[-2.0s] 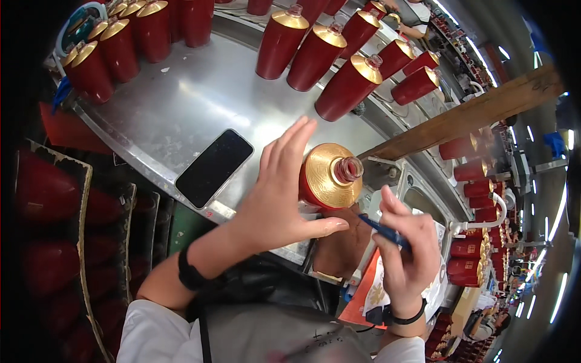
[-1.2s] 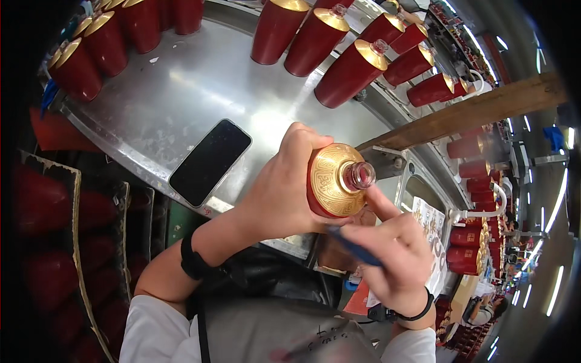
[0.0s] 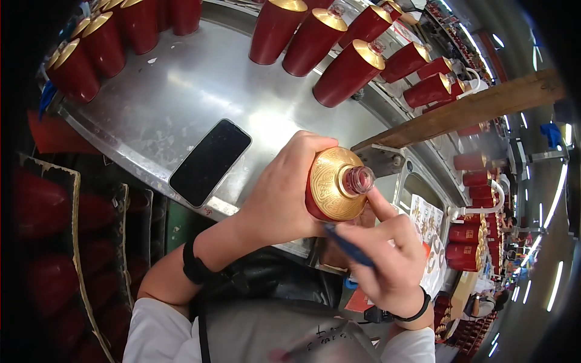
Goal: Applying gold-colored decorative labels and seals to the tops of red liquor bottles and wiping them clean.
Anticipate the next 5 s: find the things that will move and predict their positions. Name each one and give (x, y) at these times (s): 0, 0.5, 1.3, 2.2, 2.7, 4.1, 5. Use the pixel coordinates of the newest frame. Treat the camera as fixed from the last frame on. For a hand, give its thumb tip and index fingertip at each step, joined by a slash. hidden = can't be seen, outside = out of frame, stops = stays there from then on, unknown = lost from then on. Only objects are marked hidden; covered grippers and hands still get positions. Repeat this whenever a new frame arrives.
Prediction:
red bottle with gold top: (336, 185) (331, 180) (334, 183) (329, 188) (333, 189) (328, 204) (333, 203)
blue plastic scraper: (350, 245) (372, 230) (357, 225) (356, 229) (322, 264) (351, 258) (340, 256)
left hand: (343, 217)/(335, 145) (338, 218)/(326, 127) (346, 215)/(326, 145) (336, 224)/(336, 150) (340, 222)/(327, 148) (322, 245)/(328, 153) (347, 228)/(319, 162)
right hand: (355, 250)/(346, 221) (364, 229)/(365, 207) (353, 231)/(351, 207) (350, 247)/(344, 218) (344, 257)/(329, 237) (348, 259)/(345, 243) (344, 260)/(339, 236)

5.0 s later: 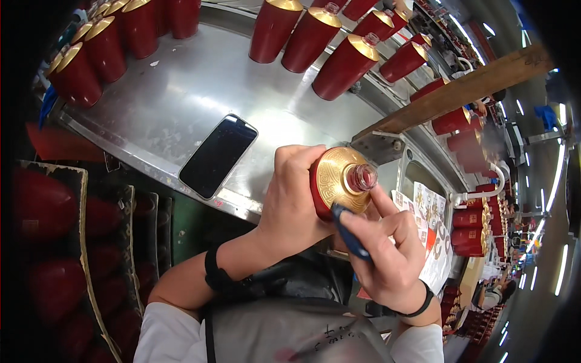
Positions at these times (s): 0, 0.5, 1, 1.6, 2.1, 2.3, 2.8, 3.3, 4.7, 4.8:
red bottle with gold top: (339, 184) (339, 191) (305, 183) (335, 198) (342, 197) (345, 198) (334, 193) (280, 92) (262, 60) (262, 60)
blue plastic scraper: (350, 232) (361, 245) (311, 232) (373, 147) (357, 115) (365, 128) (391, 163) (439, 199) (424, 148) (432, 173)
left hand: (353, 209)/(323, 144) (339, 228)/(337, 149) (336, 212)/(312, 147) (332, 227)/(349, 152) (337, 230)/(355, 157) (334, 232)/(349, 162) (333, 231)/(353, 151) (293, 102)/(292, 45) (179, 63)/(185, 48) (160, 70)/(170, 55)
right hand: (354, 238)/(347, 211) (358, 247)/(350, 220) (321, 249)/(327, 239) (365, 153)/(358, 132) (347, 124)/(347, 107) (357, 136)/(357, 120) (382, 166)/(389, 158) (446, 186)/(441, 180) (416, 127)/(415, 124) (420, 156)/(421, 160)

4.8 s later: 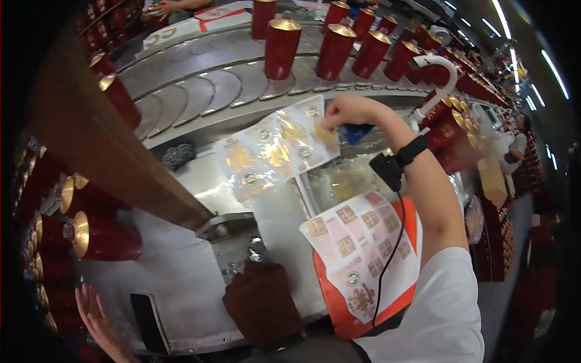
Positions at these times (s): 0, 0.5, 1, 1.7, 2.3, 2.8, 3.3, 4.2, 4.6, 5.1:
blue plastic scraper: (356, 132) (376, 168) (389, 160) (377, 171) (384, 173) (389, 176) (387, 175) (387, 180) (389, 179) (377, 180)
left hand: (82, 313)/(77, 289) (102, 302)/(100, 282) (107, 292)/(108, 271) (102, 301)/(103, 283) unknown
right hand: (325, 129)/(331, 129) (365, 166)/(367, 162) (377, 164)/(378, 159) (367, 178)/(362, 172) (373, 182)/(371, 175) (377, 181)/(377, 177) (381, 184)/(377, 180) (373, 185)/(371, 179) (374, 188)/(374, 180) (359, 189)/(352, 182)

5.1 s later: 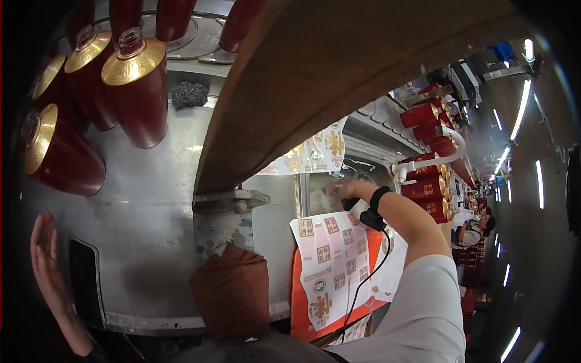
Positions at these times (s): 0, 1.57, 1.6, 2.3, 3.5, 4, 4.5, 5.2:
blue plastic scraper: (350, 202) (365, 206) (365, 205) (414, 214) (371, 157) hidden hidden (328, 327)
wet sheet of gold decals: hidden hidden hidden (377, 186) (302, 146) stops
right hand: (331, 203)/(325, 194) (351, 205)/(352, 202) (353, 204)/(353, 200) (400, 194)/(403, 191) (355, 132)/(357, 129) (388, 208)/(385, 214) (399, 264)/(393, 274) (321, 309)/(337, 301)

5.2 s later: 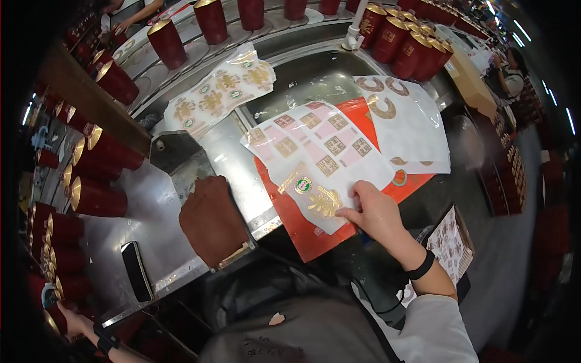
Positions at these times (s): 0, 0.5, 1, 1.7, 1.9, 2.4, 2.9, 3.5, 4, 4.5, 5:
blue plastic scraper: (361, 232) (378, 240) (396, 242) (379, 99) (350, 74) (340, 82) (293, 110) (221, 161) (266, 238) (258, 232) (259, 232)
red bottle with gold top: (62, 318) (104, 272) (164, 249) (160, 235) (175, 218) (169, 211) (166, 212) (162, 209) (172, 202) (169, 201) (168, 198)
gold character decal label: (313, 193) (332, 199) (360, 209) (330, 93) (319, 83) (316, 84) (210, 135) (183, 184) (197, 198) stops
left hand: (62, 304)/(61, 312) (129, 285)/(107, 263) (187, 230)/(171, 196) (156, 184)/(187, 175) (192, 191)/(183, 168) (199, 196)/(167, 172) (184, 194)/(168, 166) (198, 209)/(169, 173) (186, 176)/(163, 168) (169, 162)/(169, 159) (177, 166)/(170, 160)
right hand: (340, 214)/(355, 197) (364, 209)/(364, 224) (386, 213)/(382, 217) (338, 70)/(336, 69) (321, 69)/(325, 69) (323, 73)/(324, 70) (231, 82)/(222, 81) (178, 156)/(172, 137) (222, 233)/(215, 163) (214, 226)/(211, 161) (217, 228)/(211, 163)

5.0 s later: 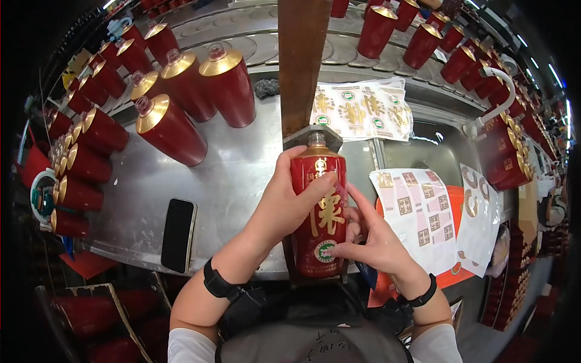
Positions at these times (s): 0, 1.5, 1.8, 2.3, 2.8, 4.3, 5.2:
blue plastic scraper: (367, 273) (365, 276) (367, 271) (369, 265) (365, 266) (369, 182) (367, 142)
gold character decal label: (325, 214) (326, 214) (327, 210) (320, 203) (314, 201) (316, 207) (332, 208)
left hand: (332, 176)/(305, 154) (329, 174)/(308, 152) (320, 170)/(298, 148) (319, 216)/(292, 163) (313, 212)/(292, 164) (328, 246)/(283, 173) (327, 275)/(289, 179)
right hand: (330, 251)/(346, 184) (331, 250)/(349, 185) (335, 244)/(348, 184) (336, 239)/(342, 181) (329, 242)/(337, 180) (363, 181)/(370, 170) (366, 144)/(364, 128)

